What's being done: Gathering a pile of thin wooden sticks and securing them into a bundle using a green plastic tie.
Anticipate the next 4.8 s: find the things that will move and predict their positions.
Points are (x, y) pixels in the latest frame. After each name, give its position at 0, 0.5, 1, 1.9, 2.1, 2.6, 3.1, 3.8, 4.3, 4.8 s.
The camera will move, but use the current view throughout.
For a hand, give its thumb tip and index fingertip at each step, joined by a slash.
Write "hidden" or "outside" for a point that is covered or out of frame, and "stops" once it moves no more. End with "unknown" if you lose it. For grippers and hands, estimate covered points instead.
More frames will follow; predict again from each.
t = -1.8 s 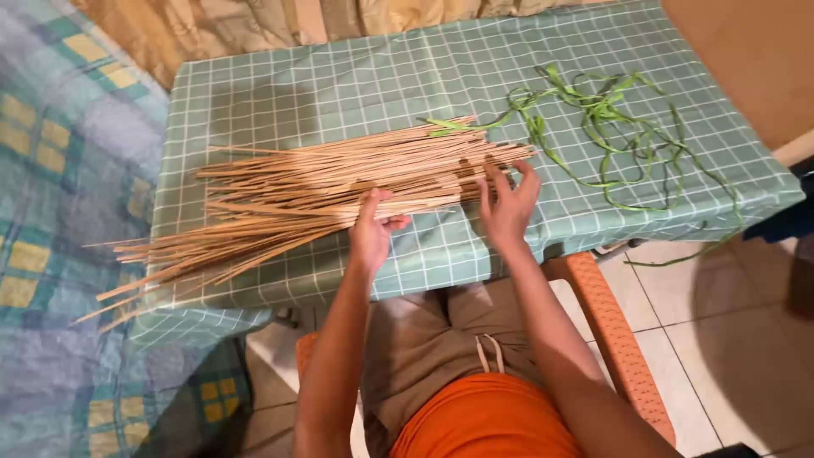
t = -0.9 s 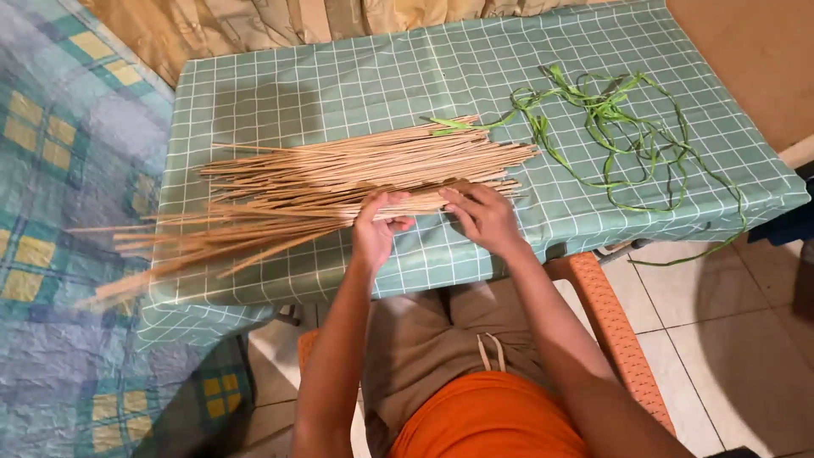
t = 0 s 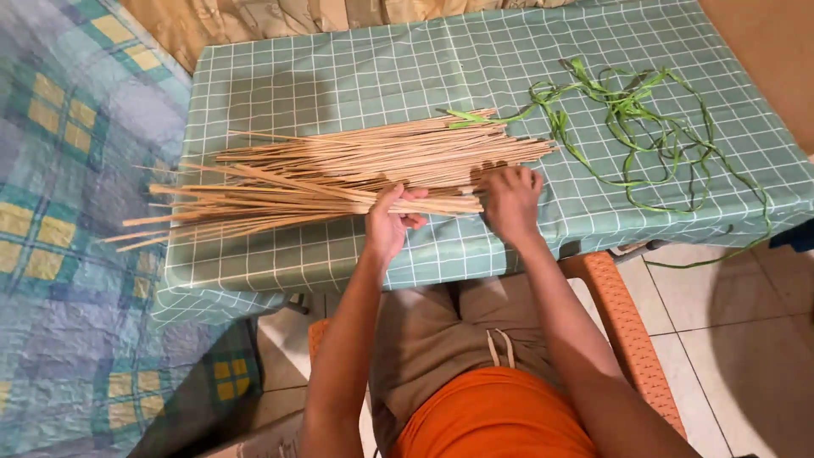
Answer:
bundle of thin wooden sticks: (318, 204) (308, 206) (311, 207) (305, 215) (307, 217) (305, 217) (313, 214) (306, 207) (313, 215) (314, 215)
left hand: (399, 187)/(407, 202) (403, 187)/(407, 171) (400, 184)/(414, 186) (390, 181)/(399, 188) (390, 182)/(399, 188) (392, 181)/(402, 187) (392, 185)/(405, 190) (401, 186)/(405, 177) (401, 182)/(406, 184) (404, 182)/(409, 177)
right hand: (490, 187)/(483, 184) (506, 200)/(493, 176) (487, 192)/(469, 187) (493, 195)/(475, 169) (499, 191)/(492, 170) (508, 190)/(497, 177) (523, 179)/(513, 173) (508, 182)/(491, 179) (493, 183)/(484, 173) (507, 185)/(496, 156)

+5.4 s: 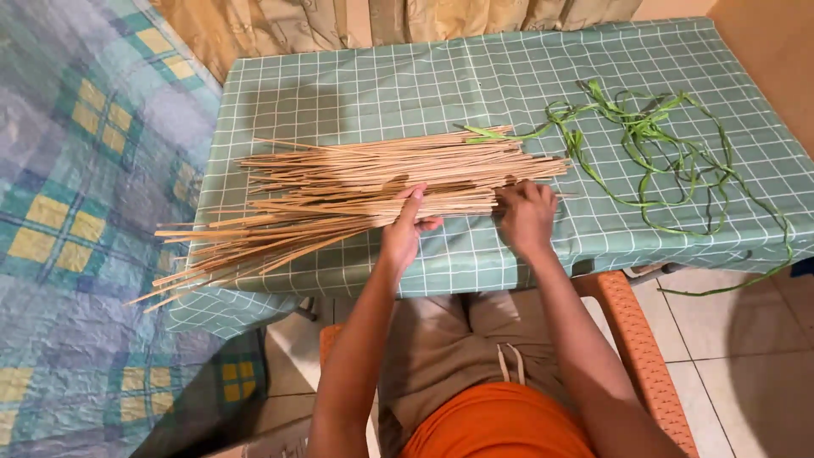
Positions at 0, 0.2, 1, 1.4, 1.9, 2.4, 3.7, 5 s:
right hand: (510, 213)/(500, 195) (516, 215)/(509, 192) (509, 211)/(488, 197) (502, 192)/(513, 184) (512, 222)/(505, 177) (512, 203)/(509, 189) (519, 200)/(510, 183) (544, 199)/(539, 192)

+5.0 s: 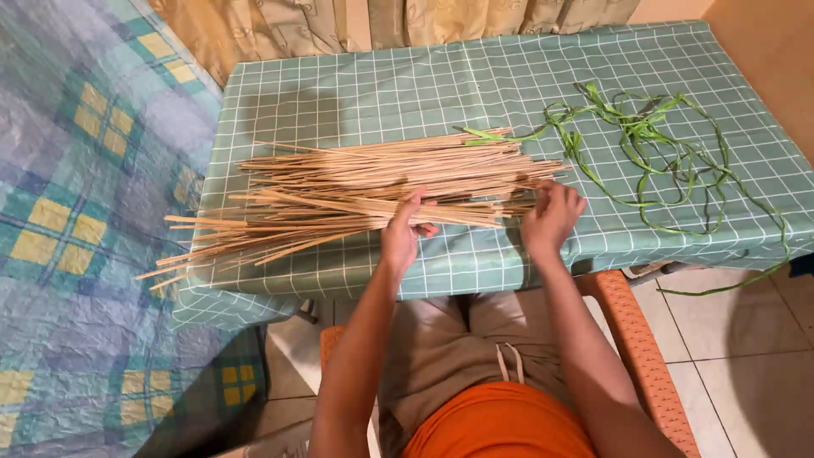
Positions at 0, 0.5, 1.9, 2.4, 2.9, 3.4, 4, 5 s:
single thin wooden stick: hidden hidden hidden hidden (469, 153) (566, 124) (598, 109) hidden
left hand: (416, 199)/(424, 192) (418, 196)/(412, 176) (415, 193)/(417, 196) (419, 197)/(424, 201) (418, 197)/(423, 187) (418, 198)/(422, 189) (417, 196)/(420, 185) (408, 192)/(417, 197)
right hand: (543, 198)/(539, 191) (526, 209)/(512, 193) (509, 209)/(505, 206) (533, 197)/(529, 189) (539, 198)/(532, 191) (575, 196)/(586, 186) (562, 191)/(572, 176) (526, 202)/(513, 180)

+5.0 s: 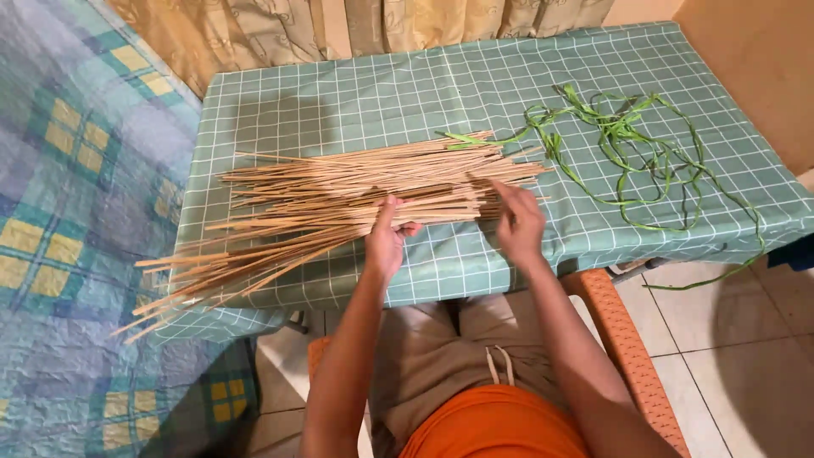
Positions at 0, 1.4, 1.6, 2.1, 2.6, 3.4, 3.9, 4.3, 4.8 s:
right hand: (507, 205)/(493, 184) (501, 206)/(501, 200) (493, 209)/(497, 201) (501, 210)/(498, 195) (497, 217)/(479, 202) (495, 217)/(469, 198) (520, 196)/(517, 187) (516, 194)/(524, 176) (491, 216)/(482, 193)

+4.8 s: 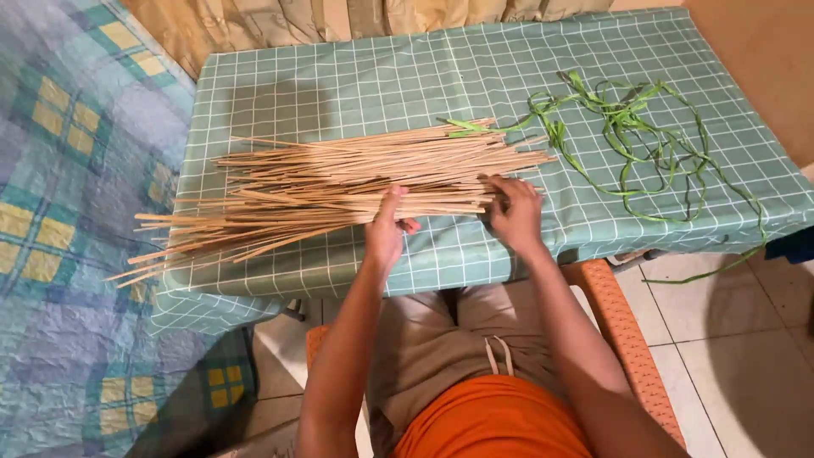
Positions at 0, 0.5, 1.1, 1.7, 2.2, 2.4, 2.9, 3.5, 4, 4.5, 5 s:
right hand: (494, 205)/(486, 182) (505, 190)/(498, 181) (497, 186)/(495, 177) (495, 202)/(490, 176) (497, 199)/(495, 189) (499, 217)/(501, 190) (527, 186)/(518, 185) (510, 190)/(499, 186) (510, 188)/(501, 186) (499, 189)/(503, 179) (502, 217)/(489, 188)

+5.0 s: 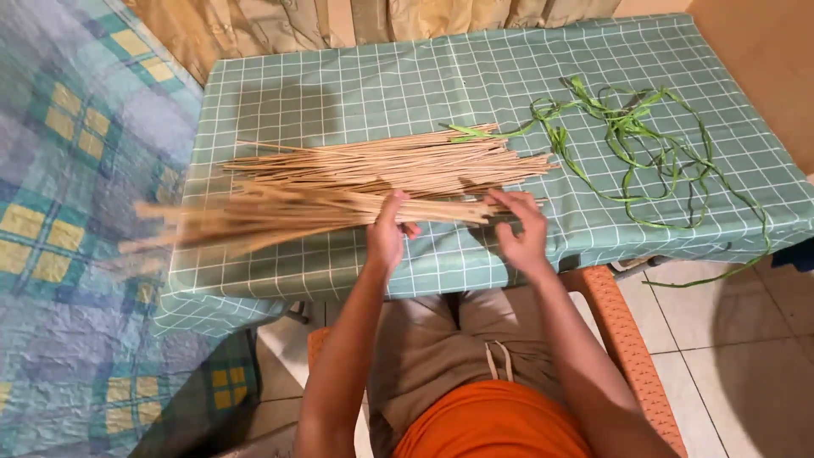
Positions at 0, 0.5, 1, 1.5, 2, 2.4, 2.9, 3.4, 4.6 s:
bundle of thin wooden sticks: (312, 214) (328, 122) (335, 164) (311, 195) (322, 211) (313, 210) (308, 216) (307, 210) (303, 207)
small bunch of wooden sticks: hidden (404, 216) (404, 216) (408, 209) (443, 164) (415, 192) hidden hidden hidden
left hand: (397, 192)/(408, 198) (441, 195)/(439, 205) (395, 179)/(398, 214) (357, 189)/(373, 214) (358, 187)/(383, 207) (372, 186)/(382, 169) (358, 193)/(381, 181) (371, 192)/(387, 200) (379, 190)/(389, 195)
right hand: (502, 221)/(490, 193) (438, 246)/(449, 248) (431, 281)/(440, 266) (482, 207)/(478, 204) (525, 189)/(514, 176) (480, 209)/(471, 197) (450, 216)/(440, 197) (440, 201)/(449, 181) (435, 238)/(430, 183)

